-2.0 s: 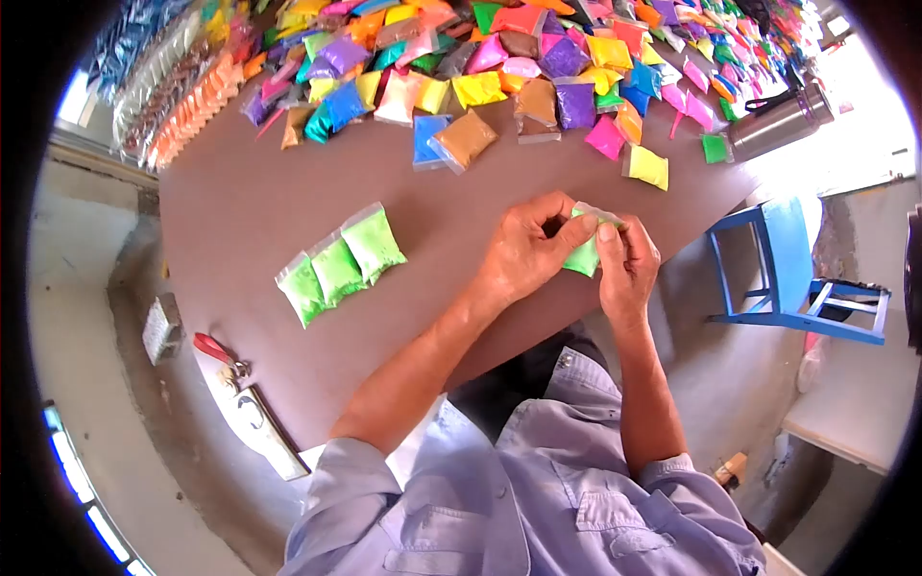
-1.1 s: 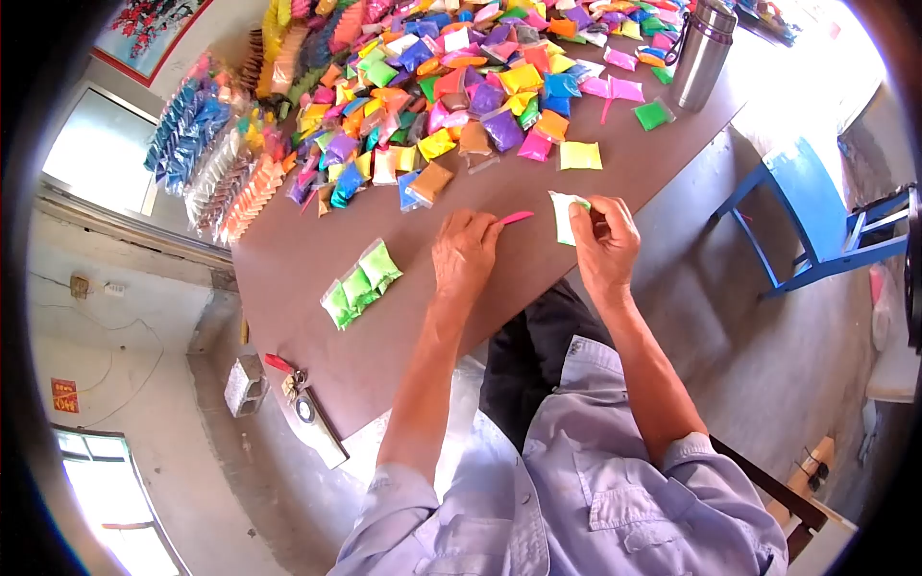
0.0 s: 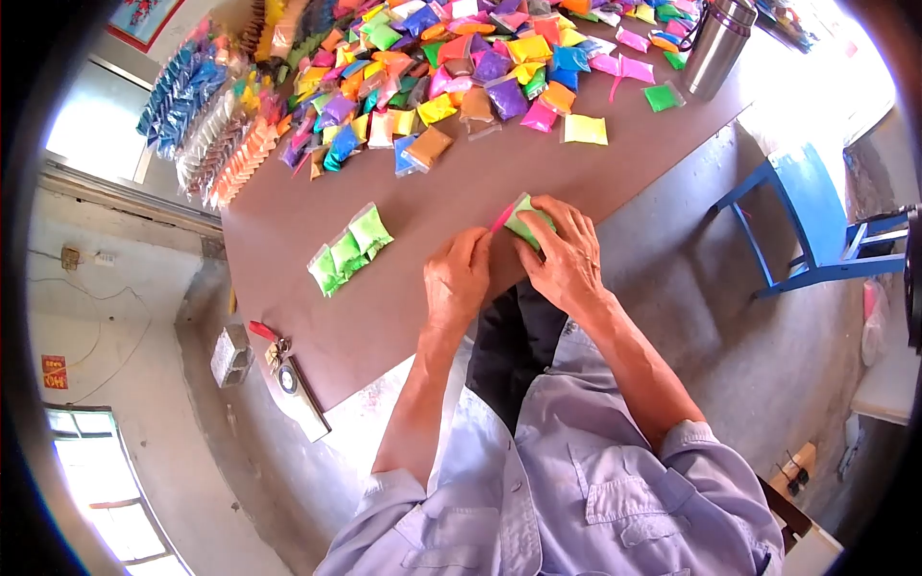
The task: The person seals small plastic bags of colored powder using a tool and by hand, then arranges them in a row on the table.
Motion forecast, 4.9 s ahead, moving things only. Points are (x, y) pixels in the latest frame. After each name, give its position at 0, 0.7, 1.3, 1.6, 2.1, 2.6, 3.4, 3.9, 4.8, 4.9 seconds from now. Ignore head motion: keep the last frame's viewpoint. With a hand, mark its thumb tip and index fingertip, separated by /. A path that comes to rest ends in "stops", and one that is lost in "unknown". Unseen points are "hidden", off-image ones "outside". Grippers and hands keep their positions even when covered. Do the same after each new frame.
thin pink plastic tool: (501, 220) (529, 207) (518, 209) (515, 206) (524, 215) (529, 212) (520, 215) (507, 219) (515, 238) (502, 238)
left hand: (485, 236)/(480, 232) (512, 213)/(506, 213) (504, 215)/(495, 216) (499, 220)/(490, 223) (504, 223)/(497, 226) (514, 218)/(505, 219) (503, 222)/(494, 226) (493, 230)/(486, 232) (500, 255)/(493, 260) (490, 251)/(482, 257)

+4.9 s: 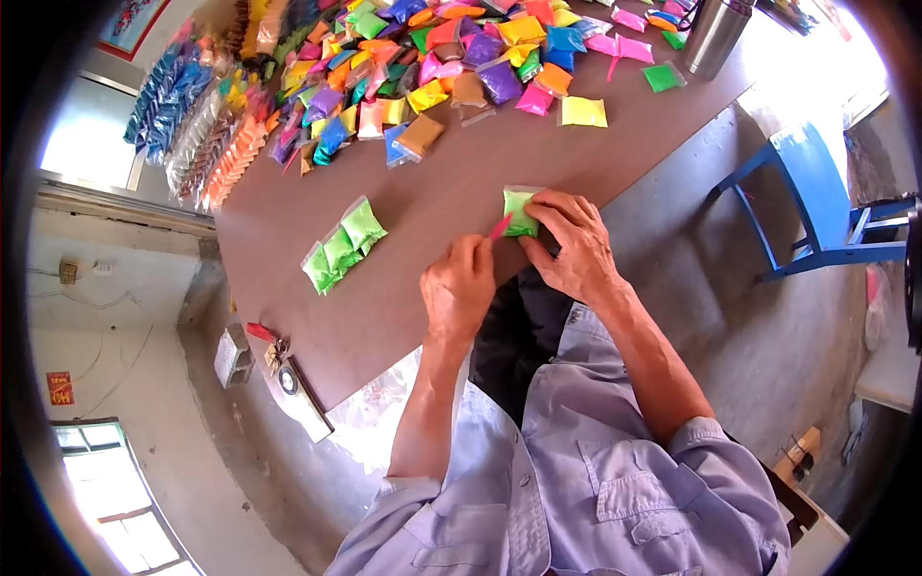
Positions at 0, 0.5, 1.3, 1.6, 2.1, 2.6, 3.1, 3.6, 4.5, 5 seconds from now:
small bag of light green powder: (520, 212) (513, 206) (536, 227) (537, 228) (534, 223) (536, 223) (539, 223) (508, 216) (352, 301) (345, 305)
thin pink plastic tool: (500, 228) (465, 230) (515, 220) (541, 222) (544, 226) (530, 234) (513, 233) (413, 270) (317, 323) (316, 324)
left hand: (487, 242)/(479, 249) (453, 250)/(448, 252) (501, 235)/(493, 240) (525, 233)/(516, 241) (529, 239)/(521, 245) (513, 244)/(505, 249) (503, 245)/(494, 252) (403, 289)/(402, 291) (320, 339)/(322, 343) (319, 341)/(322, 346)
right hand: (532, 238)/(533, 210) (518, 232)/(522, 208) (553, 234)/(566, 225) (552, 237)/(567, 227) (550, 234)/(566, 234) (548, 235)/(558, 245) (547, 236)/(557, 246) (523, 225)/(539, 225) (352, 310)/(360, 297) (347, 316)/(358, 304)

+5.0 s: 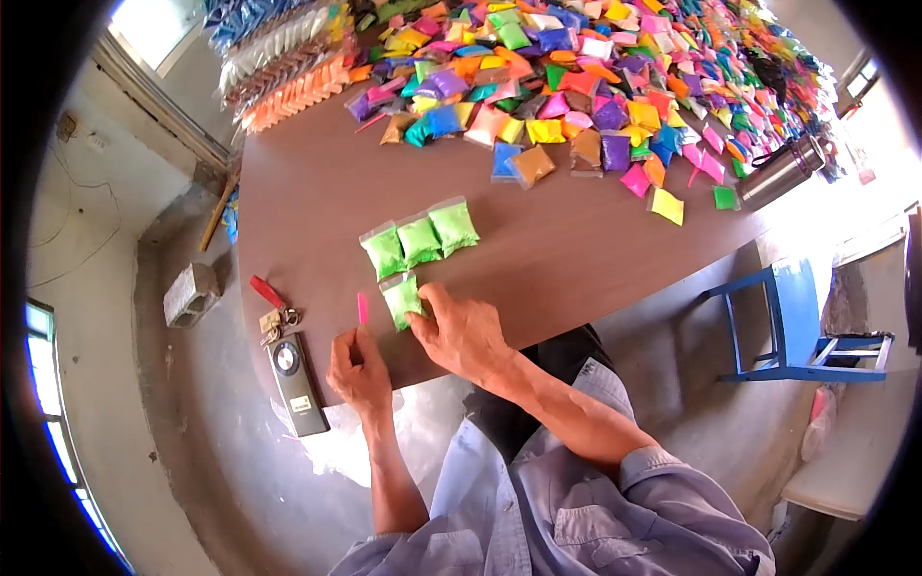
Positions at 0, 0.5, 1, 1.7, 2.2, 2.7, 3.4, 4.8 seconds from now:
thin pink plastic tool: (362, 310) (322, 242) (330, 185) (337, 188) (339, 192) (340, 189) (336, 187) (346, 256)
small bag of light green powder: (425, 71) (425, 71) (425, 71) (425, 71) (453, 69) (483, 69) (596, 119) (580, 244)
left hand: (360, 329)/(359, 335) (321, 253)/(328, 270) (323, 189)/(328, 204) (325, 187)/(329, 199) (325, 188)/(330, 199) (325, 186)/(330, 197) (324, 189)/(328, 199) (348, 285)/(340, 275)
right hand: (413, 315)/(432, 305) (483, 288)/(491, 281) (521, 214)/(526, 209) (470, 142)/(471, 139) (413, 71)/(405, 67) (492, 73)/(491, 69) (600, 119)/(606, 97) (603, 239)/(599, 235)

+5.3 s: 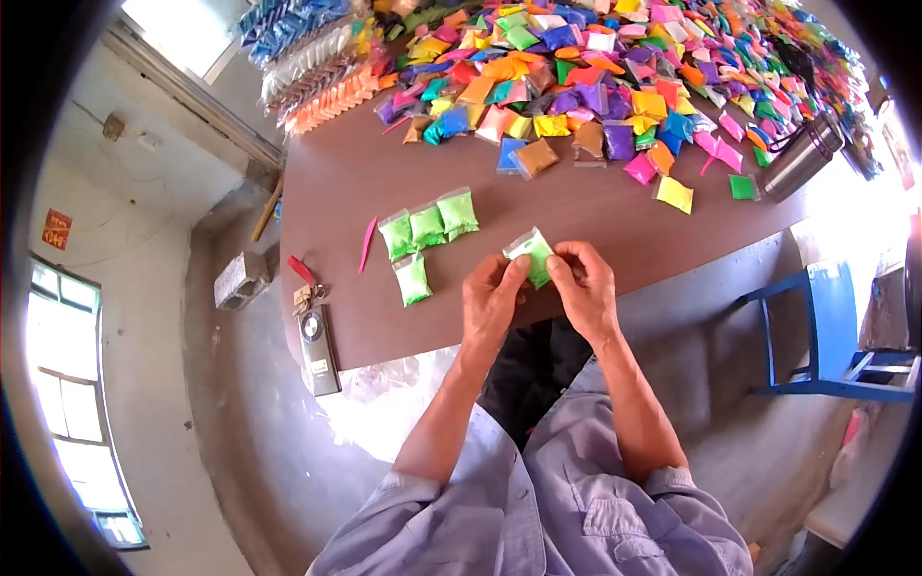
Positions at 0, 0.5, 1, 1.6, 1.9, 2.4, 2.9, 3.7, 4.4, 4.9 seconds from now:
small bag of light green powder: (532, 256) (552, 265) (567, 259) (568, 252) (561, 244) (562, 242) (559, 250) (559, 265) (557, 256) (560, 245)
left hand: (524, 258)/(525, 276) (536, 253)/(535, 267) (560, 253)/(560, 267) (556, 258)/(552, 271) (556, 262)/(553, 267) (553, 260)/(551, 263) (541, 250)/(544, 260) stops
right hand: (553, 258)/(553, 252) (557, 255)/(559, 252) (574, 246)/(573, 248) (577, 241)/(575, 247) (570, 240)/(568, 237) (575, 239)/(574, 242) (568, 245)/(567, 240) (566, 248)/(565, 241) (567, 246)/(568, 241) (570, 244)/(571, 250)

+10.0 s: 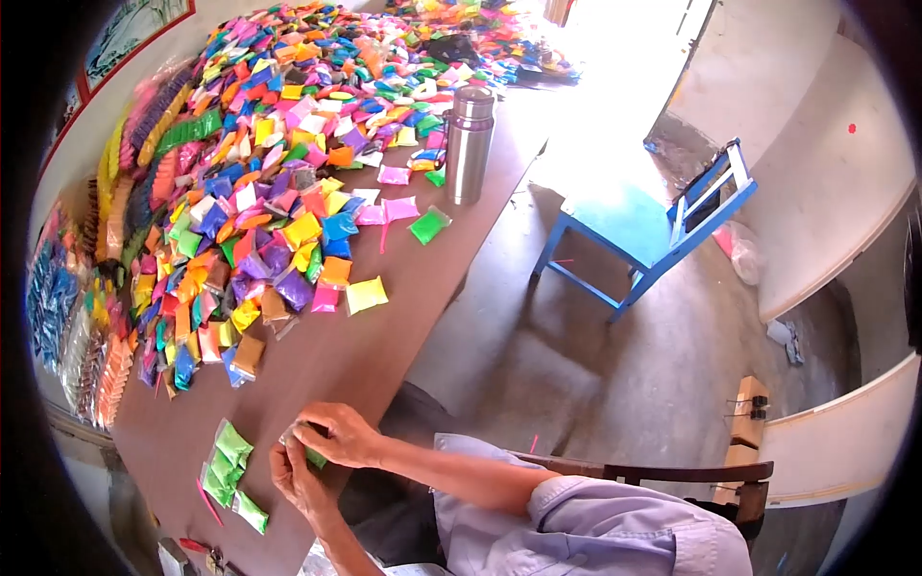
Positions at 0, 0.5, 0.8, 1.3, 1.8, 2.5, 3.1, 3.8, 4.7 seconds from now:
small bag of light green powder: (303, 445) (300, 440) (295, 436) (288, 432) (291, 437) (288, 424) (290, 432) (302, 438) (305, 442)

